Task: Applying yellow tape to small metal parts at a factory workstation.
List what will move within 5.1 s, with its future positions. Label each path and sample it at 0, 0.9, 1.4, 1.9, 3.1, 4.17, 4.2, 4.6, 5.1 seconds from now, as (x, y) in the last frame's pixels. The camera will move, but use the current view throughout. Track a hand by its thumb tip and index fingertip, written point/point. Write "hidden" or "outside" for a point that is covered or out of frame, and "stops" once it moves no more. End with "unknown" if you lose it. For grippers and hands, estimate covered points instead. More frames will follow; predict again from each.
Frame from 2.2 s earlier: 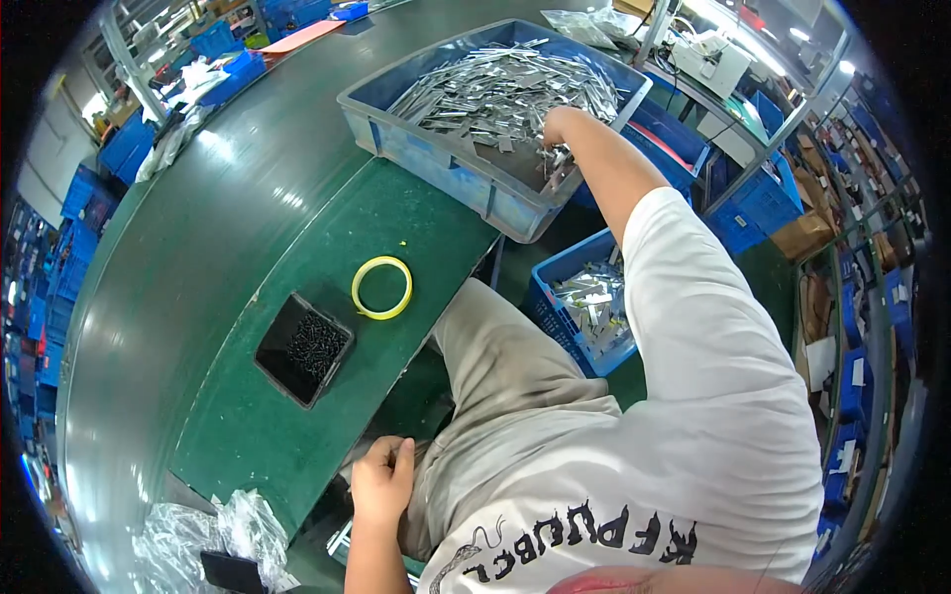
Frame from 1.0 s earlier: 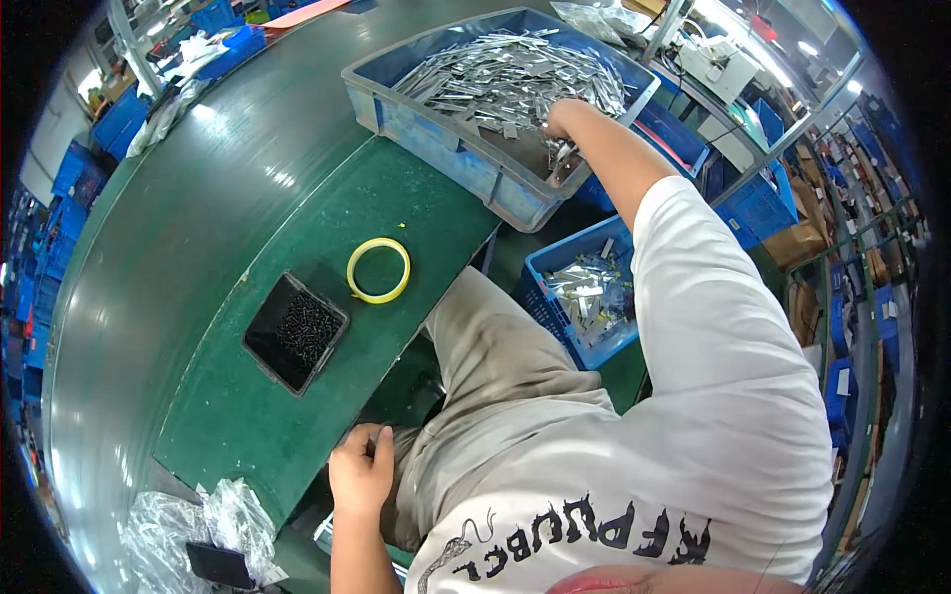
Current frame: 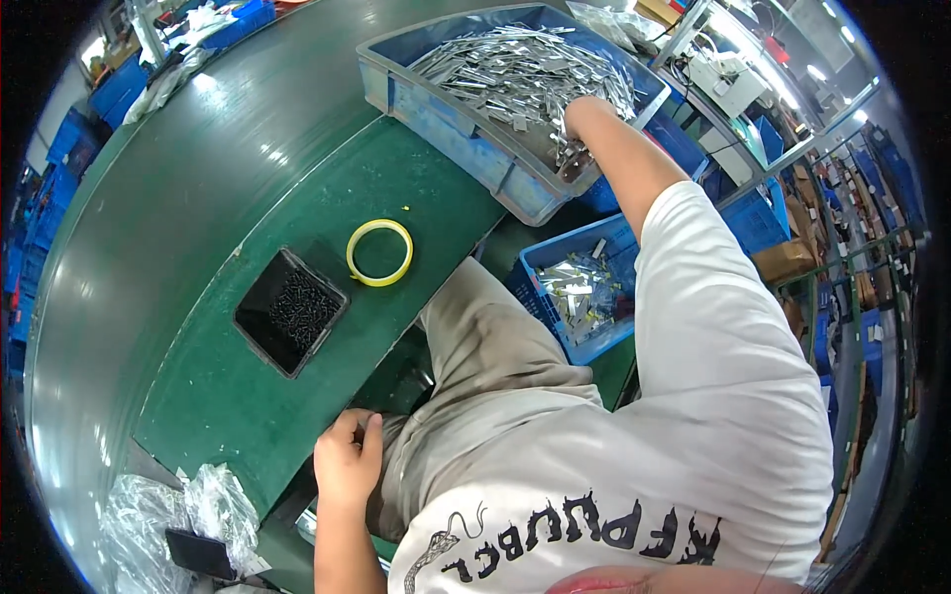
yellow tape roll: (379, 252) (379, 252) (379, 252) (415, 348) (405, 401) (416, 396) (416, 395) (409, 389) (407, 391)
flat silver metal strip: hidden (513, 155) (404, 407) (380, 427) (381, 432) (370, 425) stops
left hand: (374, 418)/(368, 421) (386, 423)/(380, 419) (414, 425)/(426, 426) (387, 417)/(393, 411) (382, 418)/(397, 423) (383, 426)/(390, 419) (377, 424)/(385, 416) (366, 415)/(369, 419) (383, 417)/(362, 413)
right hand: (577, 134)/(578, 125) (602, 123)/(614, 109) (396, 323)/(387, 304) (439, 360)/(439, 350) (433, 420)/(427, 405) (427, 411)/(407, 392) (427, 412)/(405, 393) stops

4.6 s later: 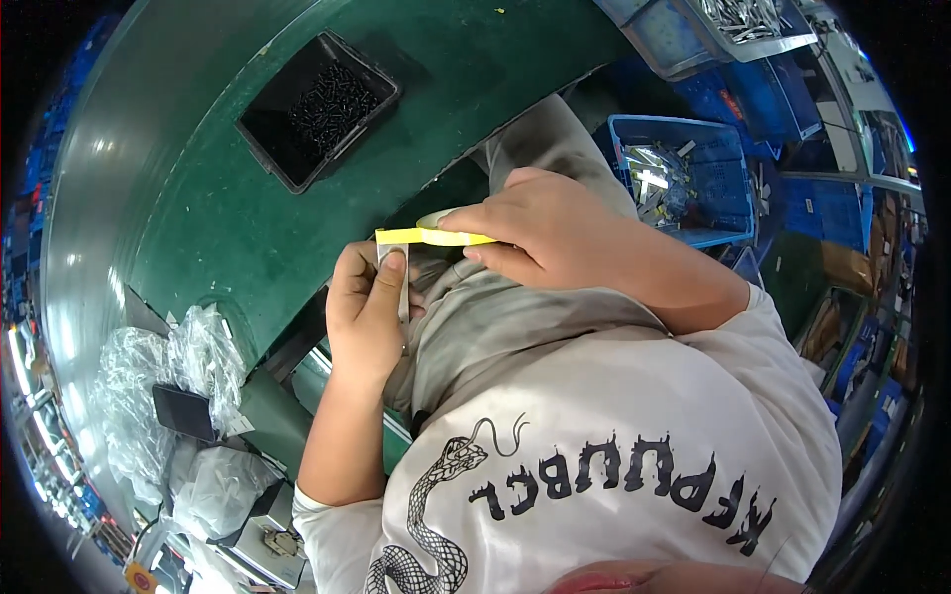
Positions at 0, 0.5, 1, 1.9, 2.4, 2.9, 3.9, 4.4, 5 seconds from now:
yellow tape roll: (464, 227) (460, 229) (453, 228) (455, 226) (471, 219) (395, 35) (371, 44) (451, 56) (454, 67)
flat silver metal strip: (397, 278) (395, 268) (386, 257) (400, 282) (409, 294) (374, 173) (362, 145) (329, 225) (544, 239)
left hand: (395, 253)/(399, 258) (417, 259)/(391, 250) (388, 255)/(400, 246) (384, 265)/(407, 256) (411, 253)/(417, 261) (348, 66)/(365, 83) (336, 60)/(349, 75) (286, 109)/(301, 133) (581, 240)/(583, 195)
right hand: (480, 257)/(446, 228) (482, 261)/(446, 233) (479, 269)/(438, 230) (481, 263)/(438, 224) (489, 261)/(441, 247) (432, 51)/(389, 64) (408, 53)/(366, 61) (462, 99)/(428, 95) (552, 271)/(538, 252)

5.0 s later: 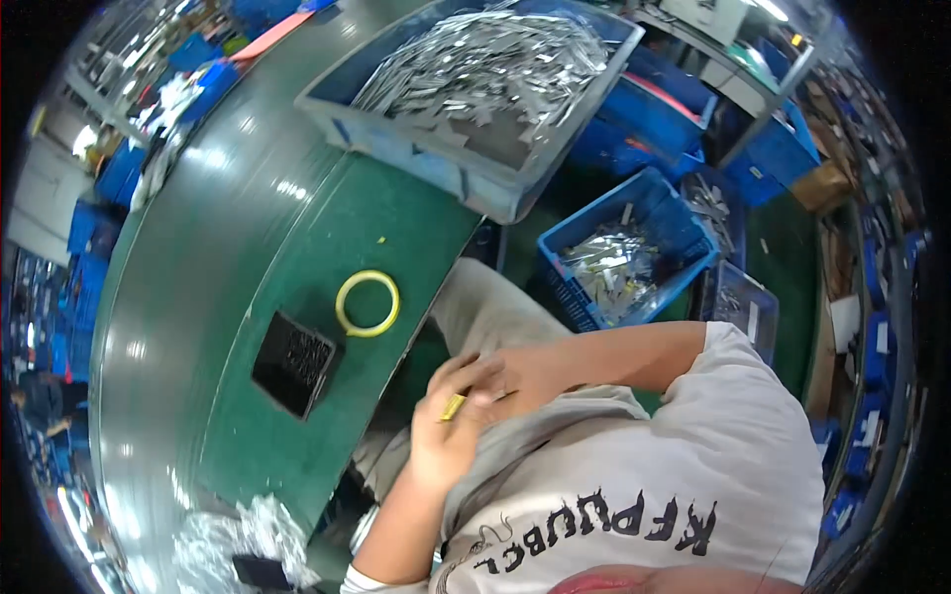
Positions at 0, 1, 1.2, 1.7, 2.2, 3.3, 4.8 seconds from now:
yellow tape roll: (367, 303) (367, 303) (367, 303) (367, 303) (367, 303) (367, 303) (397, 424)
flat silver metal strip: hidden hidden hidden hidden hidden (435, 201) (389, 447)
left hand: (475, 399)/(471, 364) (422, 439)/(410, 435) (419, 431)/(408, 426) (408, 434)/(399, 429) (408, 436)/(397, 431) (424, 449)/(402, 434) (388, 443)/(400, 450)
right hand: (484, 419)/(477, 407) (546, 76)/(546, 75) (556, 63)/(558, 64) (558, 52)/(560, 55) (545, 60)/(548, 62) (470, 184)/(484, 163) (422, 439)/(420, 425)

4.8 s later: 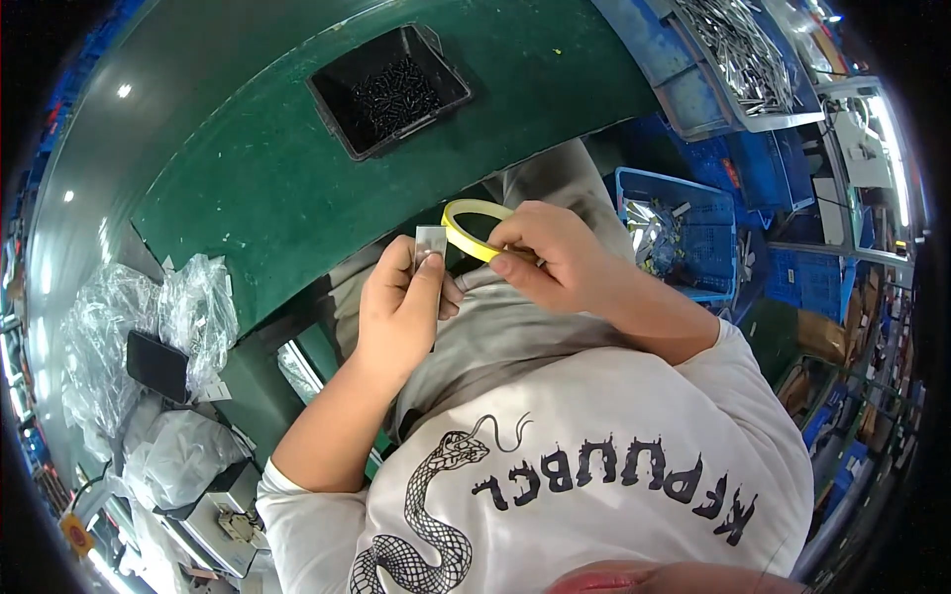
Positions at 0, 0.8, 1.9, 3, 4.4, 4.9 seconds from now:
yellow tape roll: (486, 232) (481, 236) (508, 219) (503, 219) (519, 227) (532, 234)
flat silver metal strip: (429, 258) (424, 259) (409, 258) (422, 281) (414, 292) (418, 294)
left hand: (432, 253)/(440, 270) (440, 246)/(452, 259) (424, 249)/(433, 229) (448, 263)/(423, 249) (393, 233)/(416, 253) (403, 239)/(419, 255)
right hand: (492, 268)/(496, 251) (485, 281)/(488, 260) (497, 264)/(496, 229) (493, 263)/(493, 233) (503, 283)/(508, 251) (513, 297)/(516, 265)

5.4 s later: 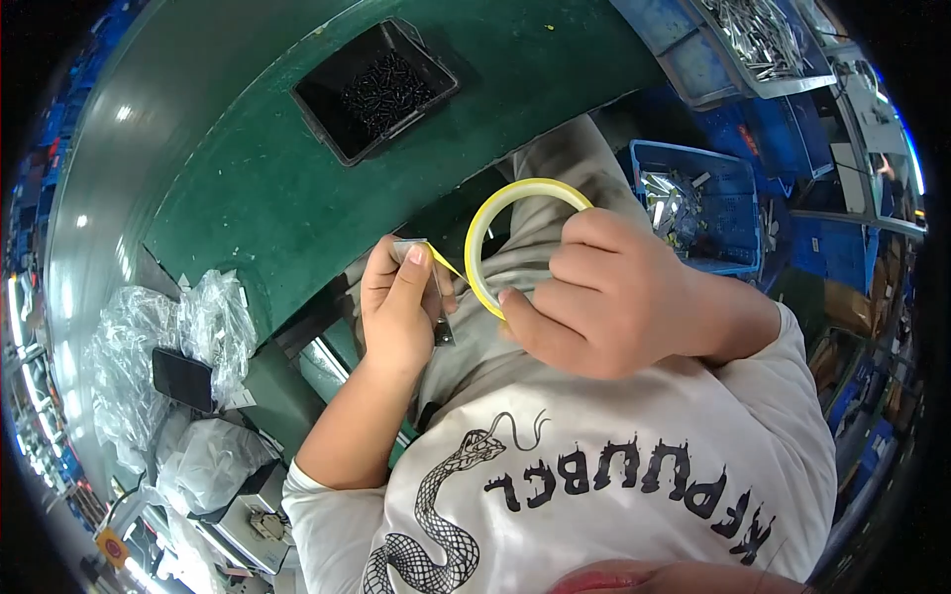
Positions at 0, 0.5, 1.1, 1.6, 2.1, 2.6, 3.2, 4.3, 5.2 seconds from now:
yellow tape roll: (532, 248) (562, 234) (561, 214) (533, 217) (525, 195) (519, 197) (522, 201) (496, 212) (492, 211)
flat silver metal strip: (429, 291) (433, 299) (432, 311) (417, 296) (419, 285) (414, 285) (426, 290) (422, 273) (429, 290)
left hand: (415, 247)/(425, 260) (415, 259)/(428, 275) (412, 298)/(433, 308) (422, 307)/(434, 306) (428, 290)/(432, 295) (445, 300)/(436, 287) (451, 300)/(444, 301) (434, 277)/(451, 249) (435, 252)/(434, 259)
right hand: (527, 315)/(524, 299) (555, 304)/(553, 293) (556, 287)/(556, 266) (510, 267)/(538, 245) (470, 263)/(546, 249) (472, 265)/(539, 243) (482, 263)/(547, 243) (459, 252)/(523, 223) (462, 242)/(520, 222)

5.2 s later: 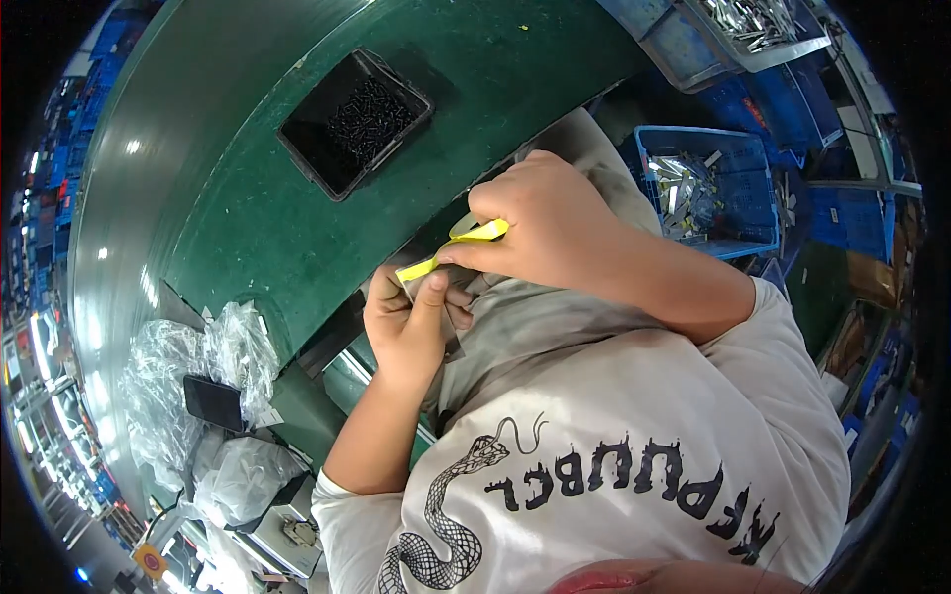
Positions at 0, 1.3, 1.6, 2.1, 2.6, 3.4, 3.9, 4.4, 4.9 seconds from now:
yellow tape roll: (481, 227) (499, 209) (513, 207) (536, 186) (499, 236) (500, 240) (493, 260) (503, 274) (503, 265)
left hand: (433, 271)/(433, 277) (418, 272)/(430, 267) (413, 279)/(417, 280) (384, 265)/(396, 268) (469, 287)/(428, 266) (458, 290)/(443, 278) (447, 291)/(436, 269) (454, 309)/(453, 277) (458, 300)/(447, 275)
right hand: (455, 260)/(511, 235) (473, 259)/(532, 251) (490, 261)/(554, 250) (516, 226)/(575, 226) (490, 284)/(543, 259) (492, 287)/(542, 262) (511, 273)/(500, 248) (498, 297)/(485, 289) (484, 290)/(482, 281)

